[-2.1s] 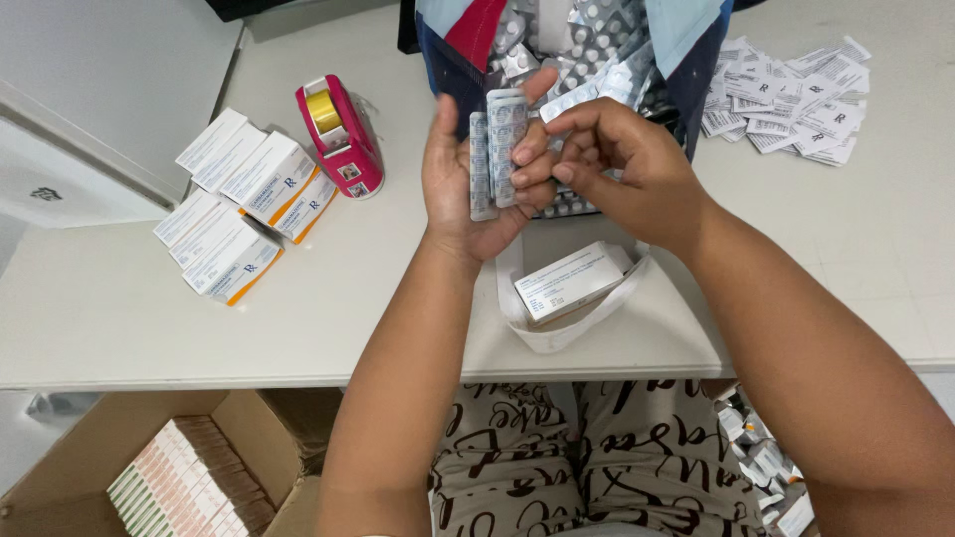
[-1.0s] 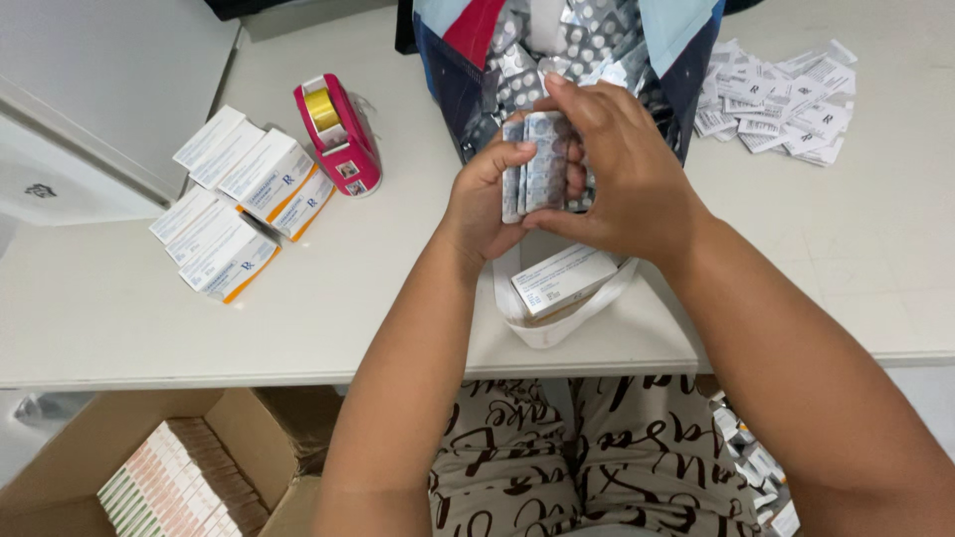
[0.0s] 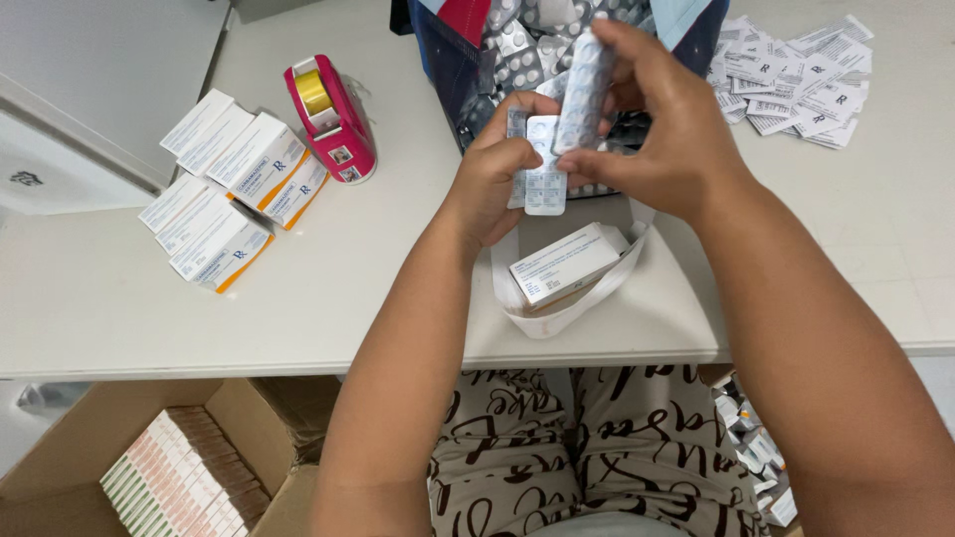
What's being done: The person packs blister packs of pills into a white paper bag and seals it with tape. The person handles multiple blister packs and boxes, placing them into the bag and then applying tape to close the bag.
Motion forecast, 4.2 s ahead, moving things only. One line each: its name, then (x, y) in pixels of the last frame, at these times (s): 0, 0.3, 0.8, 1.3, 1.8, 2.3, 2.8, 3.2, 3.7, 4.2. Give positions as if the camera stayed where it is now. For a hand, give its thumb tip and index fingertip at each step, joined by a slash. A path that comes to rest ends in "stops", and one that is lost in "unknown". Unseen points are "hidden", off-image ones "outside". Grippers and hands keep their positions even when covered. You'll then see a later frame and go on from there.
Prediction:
stack of silver blister packs: (537, 161) (534, 162) (529, 152) (532, 163) (539, 131) (533, 150) (537, 163) (546, 144) (531, 121) (524, 115)
left hand: (531, 161)/(559, 109) (526, 153)/(546, 93) (517, 148)/(533, 83) (512, 145)/(532, 78) (482, 90)/(543, 77) (453, 86)/(558, 66) (535, 98)/(565, 77) (530, 97)/(574, 82) (541, 128)/(519, 45) (530, 120)/(528, 54)
right hand: (561, 173)/(600, 31) (571, 167)/(609, 24) (553, 213)/(544, 86) (552, 223)/(534, 117) (576, 184)/(605, 59) (543, 214)/(556, 91) (532, 218)/(533, 98) (546, 203)/(548, 93) (612, 112)/(630, 67) (605, 171)/(609, 136)

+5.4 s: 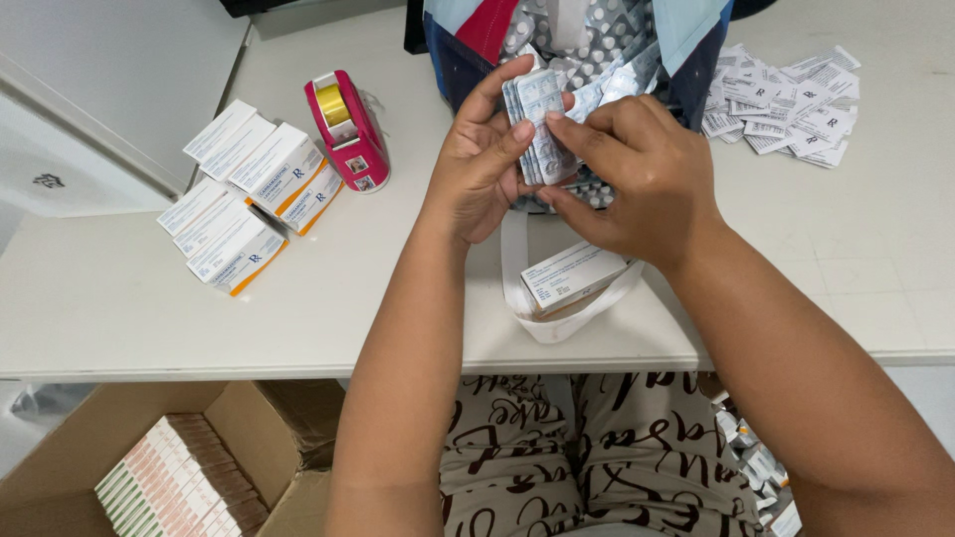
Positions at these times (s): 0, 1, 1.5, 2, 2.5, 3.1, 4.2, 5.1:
silver blister pack: hidden hidden (590, 126) (591, 126) (634, 85) (543, 106) hidden hidden
left hand: (531, 123)/(527, 58) (545, 136)/(532, 56) (543, 129)/(526, 60) (552, 133)/(519, 54) (547, 126)/(518, 63) (528, 116)/(513, 46) (533, 117)/(511, 53) (544, 134)/(526, 74)
right hand: (542, 194)/(553, 122) (571, 202)/(579, 119) (600, 160)/(601, 107) (593, 162)/(602, 93) (643, 100)/(648, 112) (552, 162)/(561, 165) (589, 174)/(570, 139) (634, 90)/(634, 70)

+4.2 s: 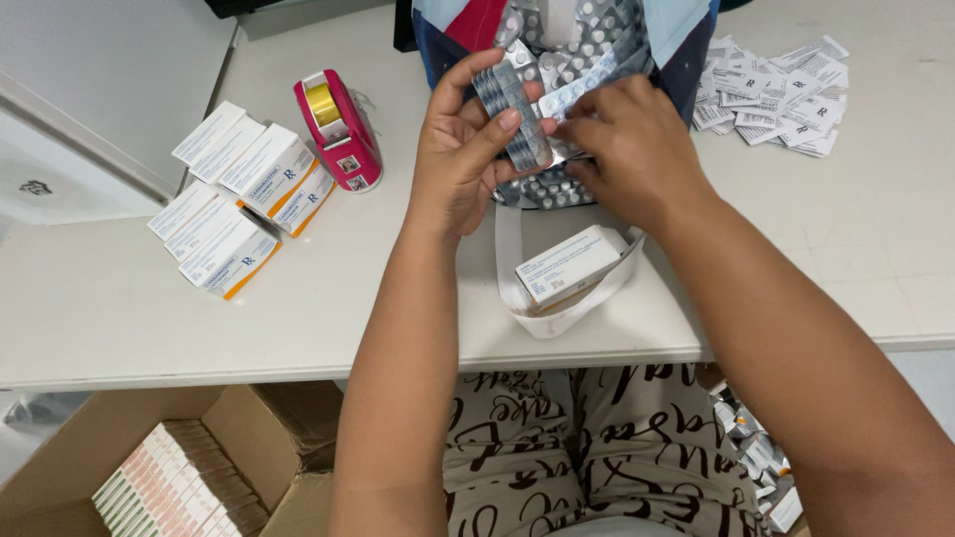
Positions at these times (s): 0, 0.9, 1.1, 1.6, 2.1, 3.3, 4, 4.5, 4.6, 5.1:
stack of silver blister packs: (513, 116) (517, 125) (525, 130) (529, 137) (544, 150) (546, 158) (554, 162) (547, 155) (524, 132) (522, 131)
silver blister pack: hidden (607, 104) (602, 104) (585, 112) (558, 149) hidden hidden hidden hidden hidden
left hand: (519, 114)/(496, 51) (530, 131)/(511, 71) (540, 140)/(525, 73) (540, 140)/(529, 72) (551, 150)/(553, 91) (556, 155)/(559, 93) (567, 166)/(571, 98) (563, 157)/(559, 98) (540, 131)/(525, 70) (537, 136)/(498, 58)
right hand: (578, 170)/(558, 136) (619, 84)/(619, 64) (619, 95)/(614, 67) (605, 104)/(601, 73) (584, 145)/(557, 142) (589, 144)/(599, 117) (582, 148)/(584, 120) (577, 143)/(574, 123) (584, 127)/(578, 120) (575, 167)/(568, 140)

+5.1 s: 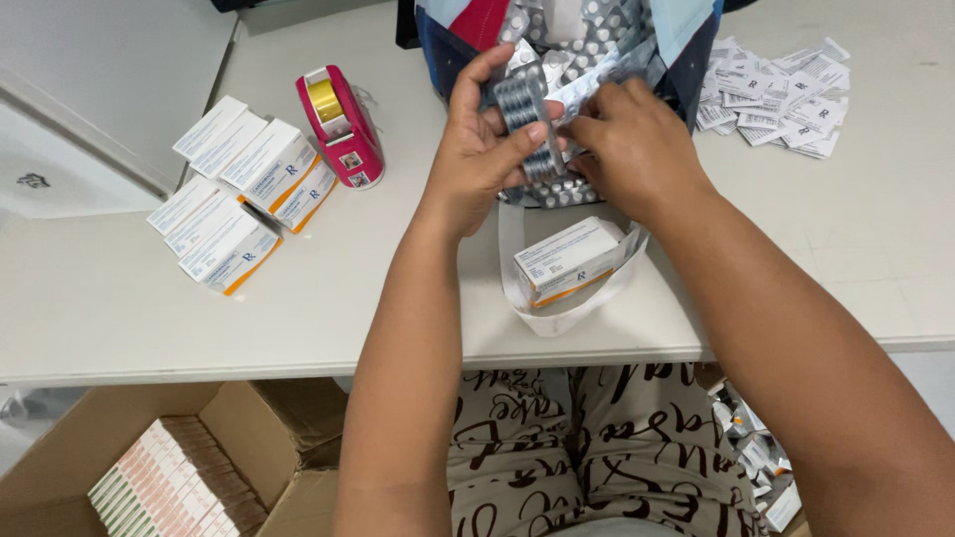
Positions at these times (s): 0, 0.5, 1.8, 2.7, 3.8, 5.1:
stack of silver blister packs: (528, 125) (533, 127) (536, 141) (510, 111) (518, 122) (517, 128)
left hand: (543, 131)/(505, 51) (549, 136)/(520, 58) (553, 136)/(546, 79) (524, 107)/(497, 48) (540, 118)/(520, 59) (524, 122)/(527, 58)
right hand: (579, 163)/(573, 135) (595, 131)/(585, 125) (588, 123)/(580, 80) (580, 186)/(572, 161) (580, 174)/(580, 172) (612, 119)/(605, 126)

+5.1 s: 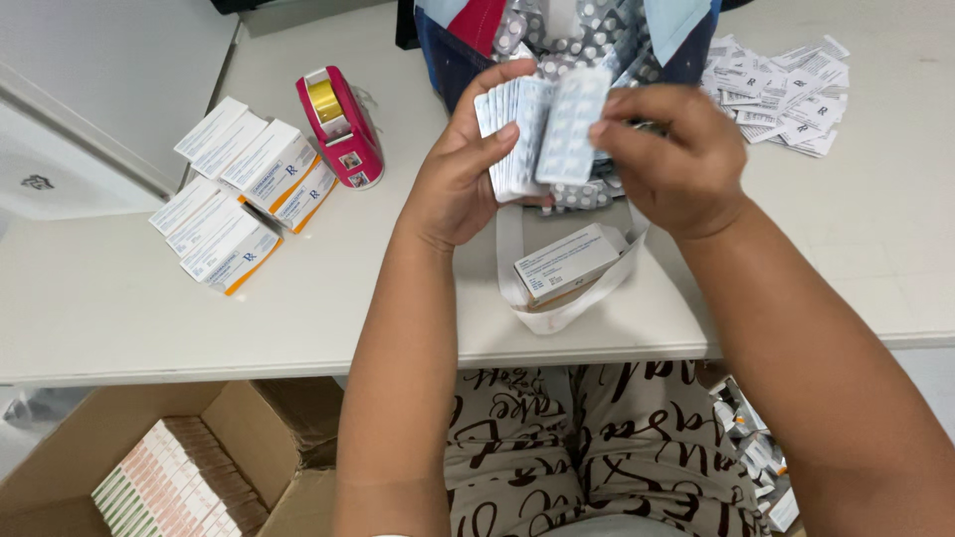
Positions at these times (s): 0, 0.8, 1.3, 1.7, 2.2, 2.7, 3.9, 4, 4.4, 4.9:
stack of silver blister packs: (512, 134) (518, 119) (530, 123) (517, 117) (508, 116) (508, 123) (534, 149) (523, 140) (490, 115) (494, 115)
silver blister pack: hidden hidden hidden hidden hidden (574, 113) (560, 156) (545, 147) (513, 109) (521, 109)
silver blister pack: hidden hidden hidden hidden hidden hidden hidden hidden (557, 191) (593, 108)
left hand: (518, 128)/(521, 65) (541, 121)/(519, 58) (556, 134)/(540, 74) (536, 127)/(501, 46) (535, 121)/(507, 50) (526, 130)/(505, 64) (559, 166)/(553, 96) (540, 154)/(533, 79) (510, 117)/(479, 56) (518, 122)/(490, 63)
right hand: (606, 125)/(598, 132) (596, 112)/(607, 117) (580, 125)/(560, 115) (568, 150)/(552, 119) (558, 169)/(555, 95) (564, 153)/(593, 67) (582, 128)/(591, 109) (592, 95)/(597, 84) (578, 218)/(569, 187) (613, 109)/(615, 102)

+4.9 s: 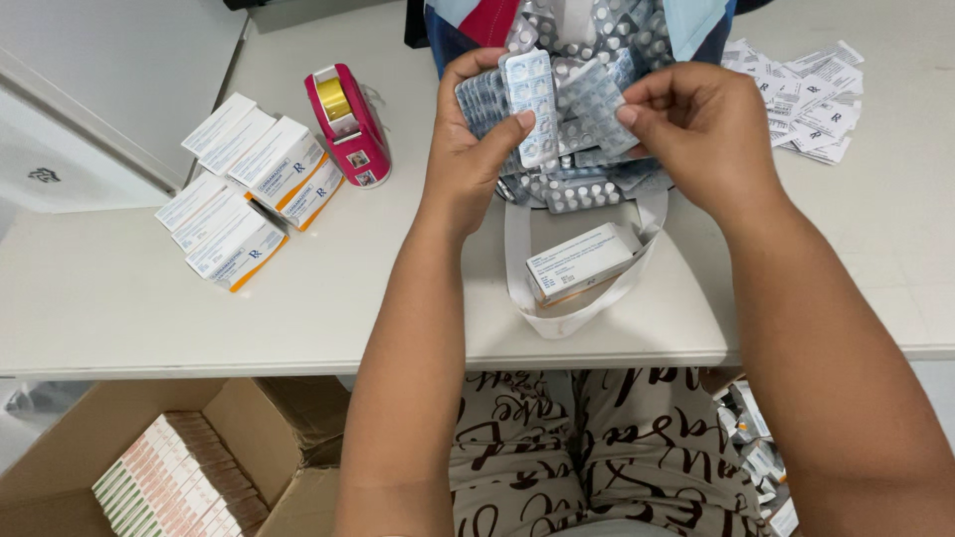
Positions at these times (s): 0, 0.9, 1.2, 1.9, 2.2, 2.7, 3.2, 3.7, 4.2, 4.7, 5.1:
stack of silver blister packs: (504, 112) (536, 126) (568, 160) (585, 145) (573, 136) (600, 151) (683, 89) (719, 59) (681, 182) (692, 222) (694, 212)
white medicine carton: (579, 263) (579, 263) (579, 263) (579, 263) (579, 263) (579, 263) (599, 265) (616, 201) (607, 201) stops
left hand: (528, 120)/(501, 60) (566, 139)/(527, 51) (601, 172)/(544, 52) (609, 195)/(615, 131) (595, 177)/(590, 109) (608, 189)/(582, 118) (590, 296)/(607, 232) (585, 232)/(636, 179) (588, 236)/(591, 191) (586, 234)/(587, 194) (613, 218)/(618, 167)
right hand: (623, 109)/(625, 102) (583, 143)/(612, 100) (553, 241)/(600, 54) (558, 193)/(603, 66) (578, 225)/(653, 22) (572, 168)/(570, 122) (674, 72)/(693, 29) (744, 21)/outside (695, 176)/(661, 149) (685, 237)/(642, 213) (692, 223)/(649, 197)

